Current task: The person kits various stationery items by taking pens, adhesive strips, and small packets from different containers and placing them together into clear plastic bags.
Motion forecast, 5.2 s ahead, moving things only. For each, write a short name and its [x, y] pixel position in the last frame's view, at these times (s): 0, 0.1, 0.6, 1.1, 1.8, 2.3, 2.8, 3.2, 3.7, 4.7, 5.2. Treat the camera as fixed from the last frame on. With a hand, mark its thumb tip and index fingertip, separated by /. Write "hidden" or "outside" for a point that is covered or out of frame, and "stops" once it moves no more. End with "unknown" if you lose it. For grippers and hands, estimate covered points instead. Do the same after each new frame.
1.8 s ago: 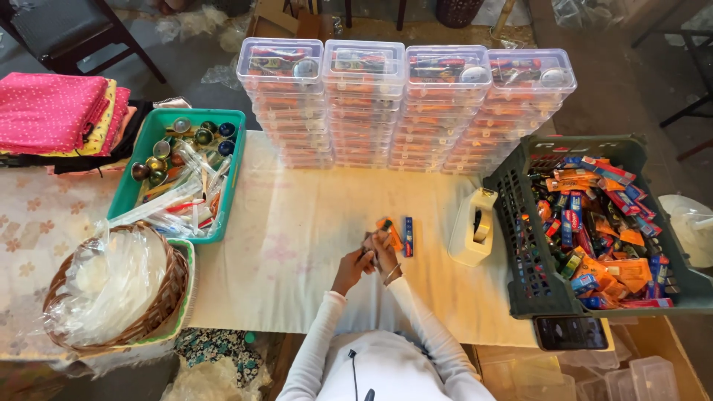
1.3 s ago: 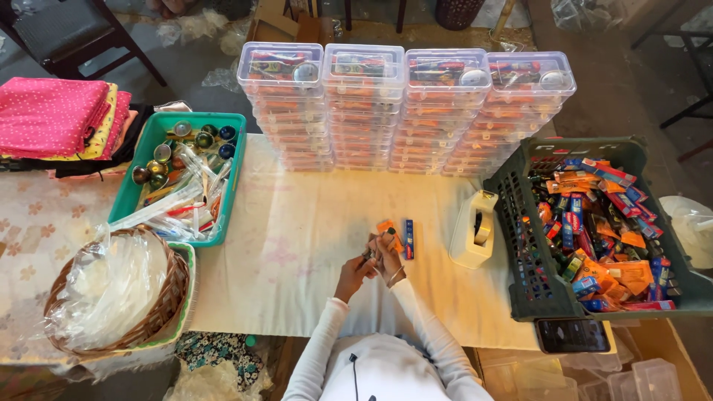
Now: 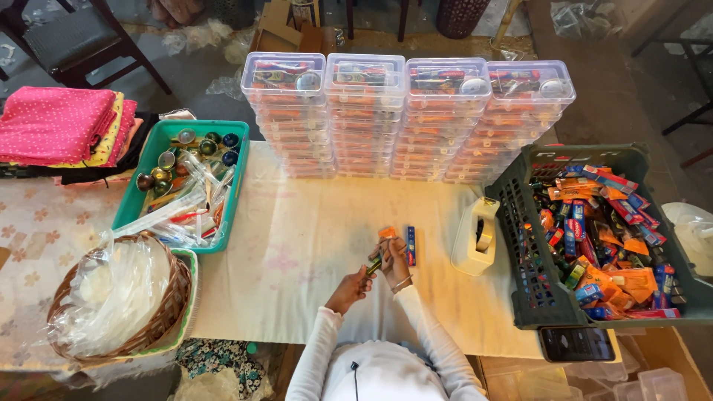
dark green and black tube: [373, 267] [373, 265] [378, 244] [377, 264] [381, 267] [379, 261] [361, 252] [358, 257] [361, 261] [358, 263] [374, 262]
small brown wiping cloth: [380, 252] [381, 251] [381, 253] [381, 255] [381, 252] [380, 249] [369, 261] [368, 264] [370, 265] [374, 264] [394, 254]
left hand: [363, 265]/[374, 278] [363, 262]/[374, 275] [374, 268]/[367, 268] [370, 266]/[378, 276] [372, 265]/[380, 276] [375, 260]/[372, 273] [360, 250]/[365, 238] [365, 254]/[357, 256] [367, 258]/[369, 248] [347, 254]/[347, 250] [359, 260]/[362, 262]
right hand: [393, 240]/[384, 238] [393, 241]/[384, 238] [374, 249]/[373, 251] [388, 245]/[382, 243] [387, 241]/[379, 241] [389, 242]/[383, 242] [359, 267]/[363, 261] [362, 270]/[368, 259] [362, 272]/[369, 253] [362, 271]/[365, 276] [389, 254]/[392, 250]

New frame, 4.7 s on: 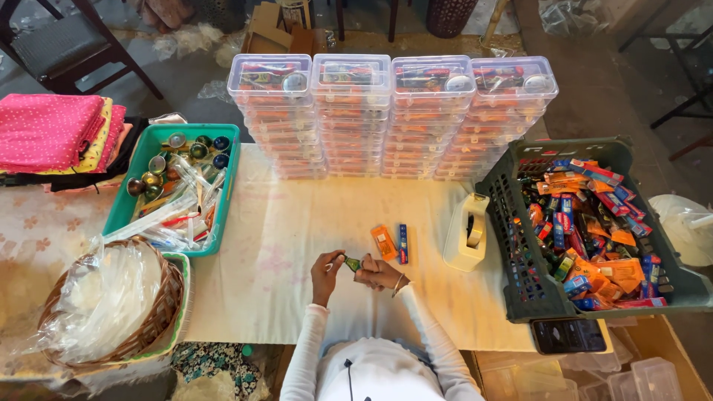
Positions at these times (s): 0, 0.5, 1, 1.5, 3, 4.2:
dark green and black tube: [353, 264] [369, 262] [377, 262] [374, 245] [355, 266] [355, 266]
small brown wiping cloth: [369, 265] [388, 254] [399, 248] [376, 249] [368, 269] [367, 266]
left hand: [341, 256]/[342, 251] [354, 261]/[357, 264] [363, 263]/[369, 274] [363, 261]/[371, 273] [357, 264]/[355, 259] [347, 260]/[344, 262]
right hand: [357, 272]/[360, 277] [383, 254]/[387, 251] [399, 241]/[397, 243] [366, 248]/[363, 247] [361, 274]/[374, 267] [364, 270]/[365, 255]

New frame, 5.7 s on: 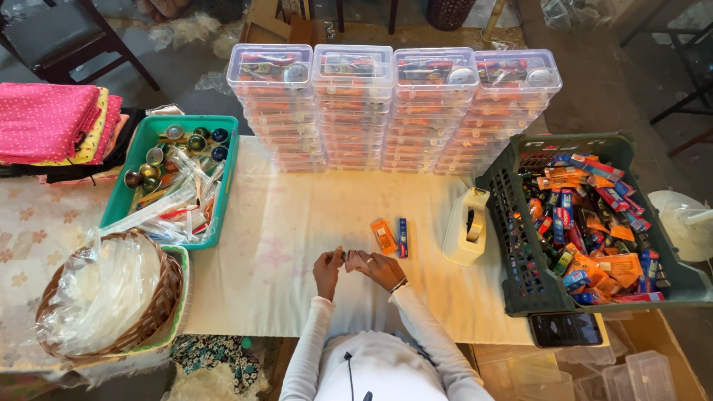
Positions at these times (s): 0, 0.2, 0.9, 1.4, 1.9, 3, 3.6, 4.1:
dark green and black tube: [344, 256] [347, 253] [368, 250] [375, 248] [360, 254] [349, 249] [347, 261] [374, 268]
small brown wiping cloth: [355, 261] [361, 257] [387, 242] [397, 233] [378, 250] [370, 259] [374, 252] [383, 244]
left hand: [339, 248]/[340, 255] [340, 247]/[340, 246] [351, 254]/[350, 249] [366, 256]/[360, 249] [349, 252]/[346, 247] [359, 259]/[357, 250] [347, 257]/[354, 257] [379, 274]/[376, 252]
right hand: [358, 269]/[361, 250] [356, 267]/[364, 248] [390, 245]/[387, 235] [398, 238]/[394, 232] [383, 247]/[384, 240] [366, 259]/[362, 249] [376, 254]/[377, 245] [381, 250]/[377, 244]

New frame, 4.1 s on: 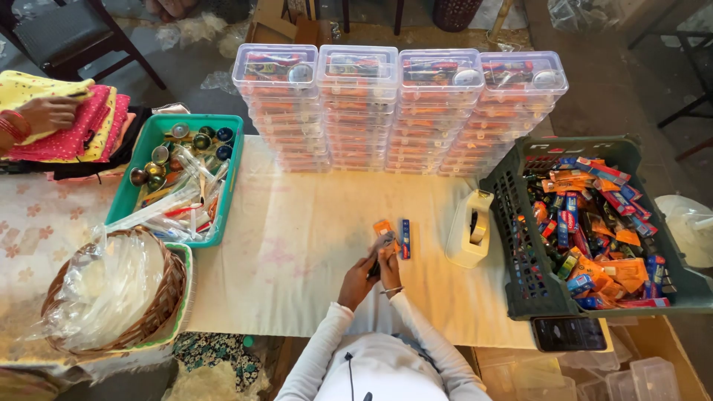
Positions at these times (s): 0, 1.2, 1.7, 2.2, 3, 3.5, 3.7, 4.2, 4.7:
dark green and black tube: [374, 267] [365, 260] [372, 263] [373, 266] [376, 268] [381, 268] [383, 257] [374, 234] [377, 242]
small brown wiping cloth: [383, 244] [380, 264] [388, 251] [389, 252] [382, 258] [393, 259] [394, 241] [392, 218] [399, 222]
left hand: [379, 274]/[377, 252] [359, 265]/[358, 254] [358, 263]/[362, 270] [362, 264]/[362, 272] [381, 274]/[375, 265] [372, 265]/[377, 284] [374, 263]/[379, 264] [370, 244]/[368, 234] [358, 247]/[368, 254]
right hand: [382, 249]/[378, 243] [386, 246]/[383, 245] [391, 247]/[390, 254] [387, 248]/[386, 255] [389, 247]/[381, 254] [404, 236]/[398, 242] [399, 224]/[396, 228] [383, 213]/[381, 217] [393, 218]/[394, 219]

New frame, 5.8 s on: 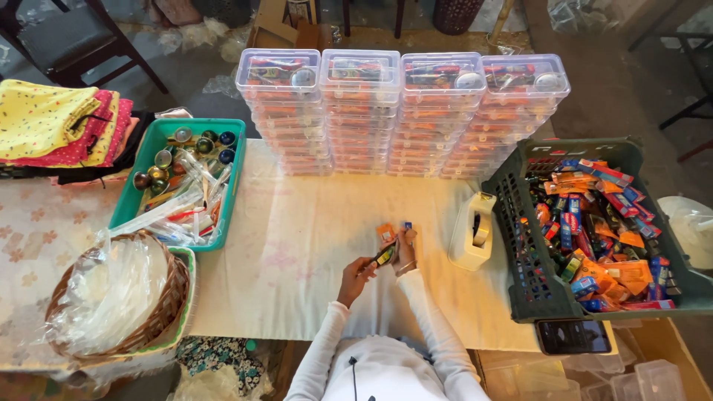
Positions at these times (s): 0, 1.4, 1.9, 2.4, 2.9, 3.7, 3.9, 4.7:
dark green and black tube: [383, 256] [366, 242] [379, 259] [378, 256] [369, 241] [355, 262] [362, 260] [361, 262]
small brown wiping cloth: [397, 245] [374, 236] [387, 243] [386, 244] [368, 252] [369, 267] [368, 266] [365, 262]
left hand: [374, 263]/[376, 261] [366, 257]/[364, 264] [370, 258]/[382, 277] [376, 266]/[376, 278] [371, 266]/[342, 240] [361, 262]/[360, 252] [369, 262]/[367, 257] [357, 257]/[357, 263]
right hand: [403, 227]/[396, 233] [366, 233]/[366, 229] [402, 227]/[385, 232] [396, 230]/[383, 232] [370, 238]/[362, 246] [360, 280]/[366, 276] [360, 271]/[363, 264] [364, 260]/[366, 255]

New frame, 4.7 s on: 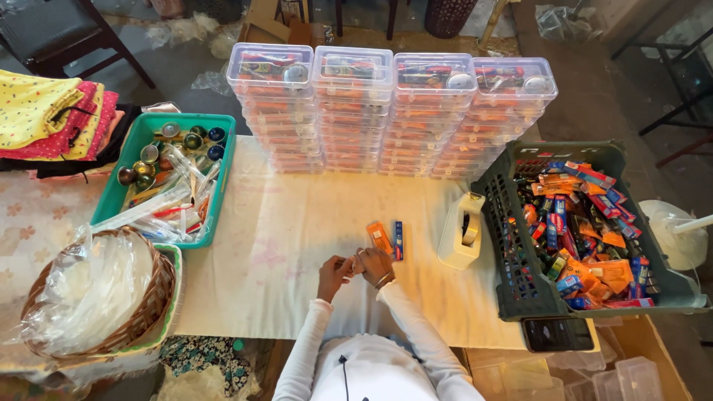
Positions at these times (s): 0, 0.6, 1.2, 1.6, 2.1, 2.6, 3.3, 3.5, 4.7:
dark green and black tube: [355, 262] [354, 264] [368, 267] [356, 261] [320, 244] stops
orange packet: [379, 236] [379, 236] [379, 236] [379, 236] [383, 236] [363, 269] [361, 264] hidden hidden
small brown wiping cloth: [359, 263] [366, 268] [387, 260] [379, 269] [371, 258] [386, 265] [358, 251] stops
left hand: [351, 257]/[350, 264] [346, 259]/[347, 253] [350, 271]/[353, 277] [341, 268]/[335, 266] [324, 271]/[313, 259] [355, 269]/[359, 264] [341, 256]/[364, 252] [335, 255]/[354, 250] [345, 263]/[362, 259]
right hand: [358, 260]/[360, 255] [352, 278]/[366, 277] [382, 256]/[380, 253] [380, 259]/[382, 258] [375, 254]/[380, 237] [383, 251]/[392, 240] [355, 265]/[357, 247] [348, 279]/[348, 258] [354, 264]/[353, 252]

